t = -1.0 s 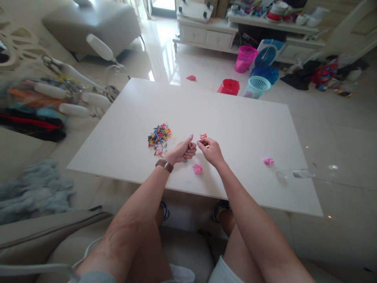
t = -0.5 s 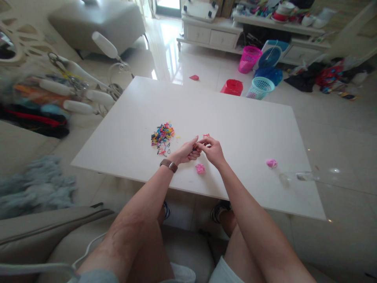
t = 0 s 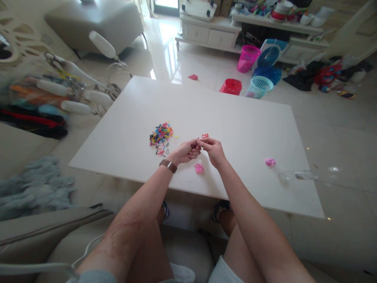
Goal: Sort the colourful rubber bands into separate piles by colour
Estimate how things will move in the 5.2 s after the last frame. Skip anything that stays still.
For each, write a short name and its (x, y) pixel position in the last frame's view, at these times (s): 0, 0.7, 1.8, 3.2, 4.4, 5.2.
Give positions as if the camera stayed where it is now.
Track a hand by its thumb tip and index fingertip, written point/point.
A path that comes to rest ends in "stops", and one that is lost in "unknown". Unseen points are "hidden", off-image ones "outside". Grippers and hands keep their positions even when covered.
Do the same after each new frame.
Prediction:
pink rubber band: (199, 141) (201, 141) (199, 166) hidden hidden hidden
pink rubber band: hidden hidden hidden hidden (200, 146) (201, 165)
left hand: (201, 138)/(195, 147) (200, 139)/(195, 146) (198, 137)/(193, 143) (183, 134)/(183, 140) (199, 143)/(196, 148) (192, 138)/(195, 142)
right hand: (197, 141)/(198, 142) (201, 138)/(203, 140) (198, 170)/(201, 170) (197, 144)/(196, 145) (199, 144)/(202, 146) (204, 168)/(204, 169)

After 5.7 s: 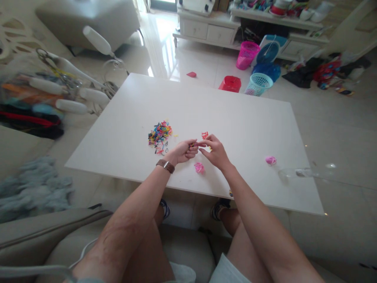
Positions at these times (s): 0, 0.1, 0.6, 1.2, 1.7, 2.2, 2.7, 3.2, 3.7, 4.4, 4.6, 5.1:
handful of mixed-colour rubber bands: (191, 146) (191, 146) (189, 147) (187, 146) (187, 146) (188, 147) (189, 147) (194, 149) (196, 152) (186, 147) stops
pink rubber band: hidden (198, 146) (206, 144) (202, 165) hidden hidden hidden hidden hidden hidden hidden hidden
yellow rubber band: hidden hidden hidden hidden hidden (203, 146) (218, 146) hidden hidden hidden hidden hidden
red rubber band: hidden hidden hidden hidden hidden hidden hidden hidden (198, 148) (209, 137) (208, 136) hidden
left hand: (197, 140)/(196, 144) (198, 142)/(194, 145) (196, 140)/(198, 144) (193, 138)/(197, 142) (202, 143)/(198, 151) (206, 140)/(199, 151) (194, 139)/(196, 142) (197, 137)/(201, 148) (201, 138)/(199, 150) (190, 137)/(194, 143) (187, 136)/(192, 143) (188, 135)/(194, 141)
right hand: (201, 148)/(197, 146) (200, 148)/(196, 148) (207, 144)/(205, 145) (207, 167)/(204, 168) (198, 148)/(199, 148) (198, 147)/(200, 148) (218, 144)/(218, 146) (203, 142)/(203, 143) (199, 148)/(199, 149) (209, 137)/(208, 138) (210, 135)/(209, 136) (192, 137)/(192, 137)

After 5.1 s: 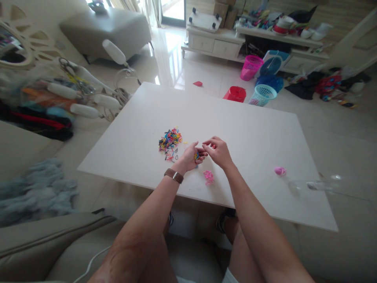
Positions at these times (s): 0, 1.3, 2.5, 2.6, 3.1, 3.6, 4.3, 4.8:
handful of mixed-colour rubber bands: (197, 156) (188, 148) (195, 152) (197, 154) (199, 155) (191, 153) (195, 152) (193, 150)
pink rubber band: hidden hidden hidden hidden hidden hidden (201, 153) (208, 167)
left hand: (198, 143)/(204, 149) (192, 143)/(194, 139) (200, 147)/(204, 146) (202, 149)/(205, 148) (205, 150)/(205, 151) (197, 146)/(201, 143) (201, 145)/(206, 142) (198, 143)/(198, 142)
right hand: (203, 145)/(202, 145) (218, 153)/(216, 153) (204, 148)/(202, 147) (202, 153)/(201, 152) (205, 154)/(206, 156) (207, 152)/(206, 153) (200, 151)/(199, 151) (212, 169)/(208, 168)

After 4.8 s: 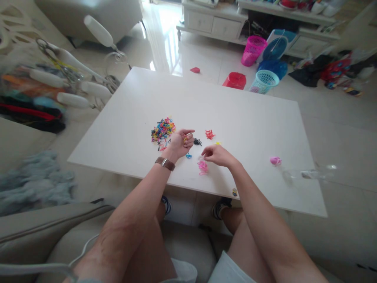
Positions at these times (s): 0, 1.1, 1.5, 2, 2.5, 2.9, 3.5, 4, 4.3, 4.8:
handful of mixed-colour rubber bands: (186, 140) (192, 144) (192, 145) hidden hidden hidden (197, 141) (198, 143) (194, 143) (194, 141)
yellow rubber band: hidden hidden hidden hidden hidden hidden hidden (204, 142) (219, 137) (220, 144)
left hand: (191, 132)/(191, 131) (196, 139)/(200, 134) (198, 139)/(200, 137) (207, 141)/(201, 144) (195, 139)/(194, 140) (196, 136)/(197, 138) (196, 133)/(206, 132) (201, 138)/(209, 132) (199, 136)/(204, 132) (196, 136)/(202, 132)
right hand: (206, 160)/(202, 159) (198, 149)/(195, 150) (204, 142)/(203, 144) (206, 140)/(206, 143) (209, 135)/(210, 142) (214, 134)/(212, 141) (201, 146)/(201, 145) (204, 142)/(202, 144) (219, 136)/(218, 139) (222, 144)/(220, 145)

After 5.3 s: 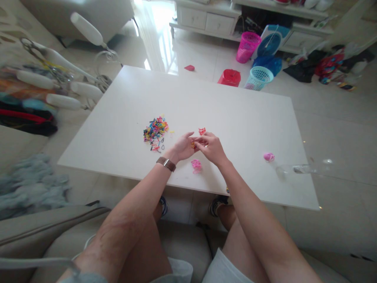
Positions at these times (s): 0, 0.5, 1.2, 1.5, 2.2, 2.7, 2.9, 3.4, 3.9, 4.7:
handful of mixed-colour rubber bands: (193, 144) (195, 144) (194, 145) (194, 144) (193, 143) (194, 145) (193, 144) (194, 143) (194, 144) (180, 135)
yellow rubber band: hidden (196, 142) (202, 139) (213, 136) hidden hidden hidden hidden hidden hidden
blue rubber band: hidden hidden hidden hidden hidden hidden hidden hidden (195, 145) (181, 153)
left hand: (195, 134)/(206, 135) (197, 137)/(203, 137) (200, 138)/(202, 136) (198, 138)/(202, 135) (194, 136)/(203, 135) (196, 142)/(205, 137) (196, 143)/(203, 137) (195, 138)/(203, 135) (198, 140)/(204, 136) (181, 131)/(186, 124)
right hand: (196, 143)/(194, 143) (197, 142)/(196, 143) (201, 138)/(201, 140) (212, 135)/(212, 134) (202, 140)/(200, 138) (214, 136)/(212, 138) (218, 141)/(216, 141) (203, 141)/(201, 139) (198, 146)/(198, 148) (183, 154)/(181, 154)

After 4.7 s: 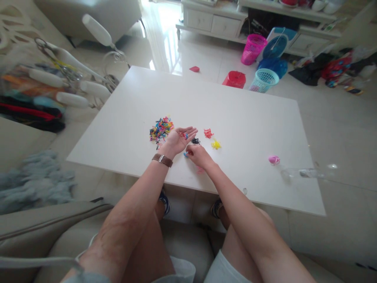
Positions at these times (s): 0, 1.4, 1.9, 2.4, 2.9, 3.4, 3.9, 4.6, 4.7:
handful of mixed-colour rubber bands: (186, 135) (192, 142) (192, 141) (182, 135) (185, 137) (192, 141) (193, 142) (188, 139) (187, 140)
blue rubber band: hidden (193, 143) (195, 141) (189, 151) (188, 153) hidden hidden hidden hidden
red rubber band: hidden hidden hidden hidden hidden hidden (196, 143) (211, 136) (212, 135)
left hand: (187, 131)/(192, 125) (195, 134)/(194, 134) (196, 137)/(203, 133) (183, 129)/(189, 124) (185, 130)/(192, 126) (194, 131)/(204, 132) (196, 136)/(203, 132) (188, 135)/(192, 129) (188, 135)/(192, 129)
right hand: (188, 154)/(186, 154) (196, 144)/(193, 142) (197, 142)/(194, 142) (191, 152)/(190, 154) (190, 152)/(190, 153) (193, 143)/(194, 146) (198, 144)/(199, 146) (213, 135)/(212, 137) (212, 134)/(212, 136)

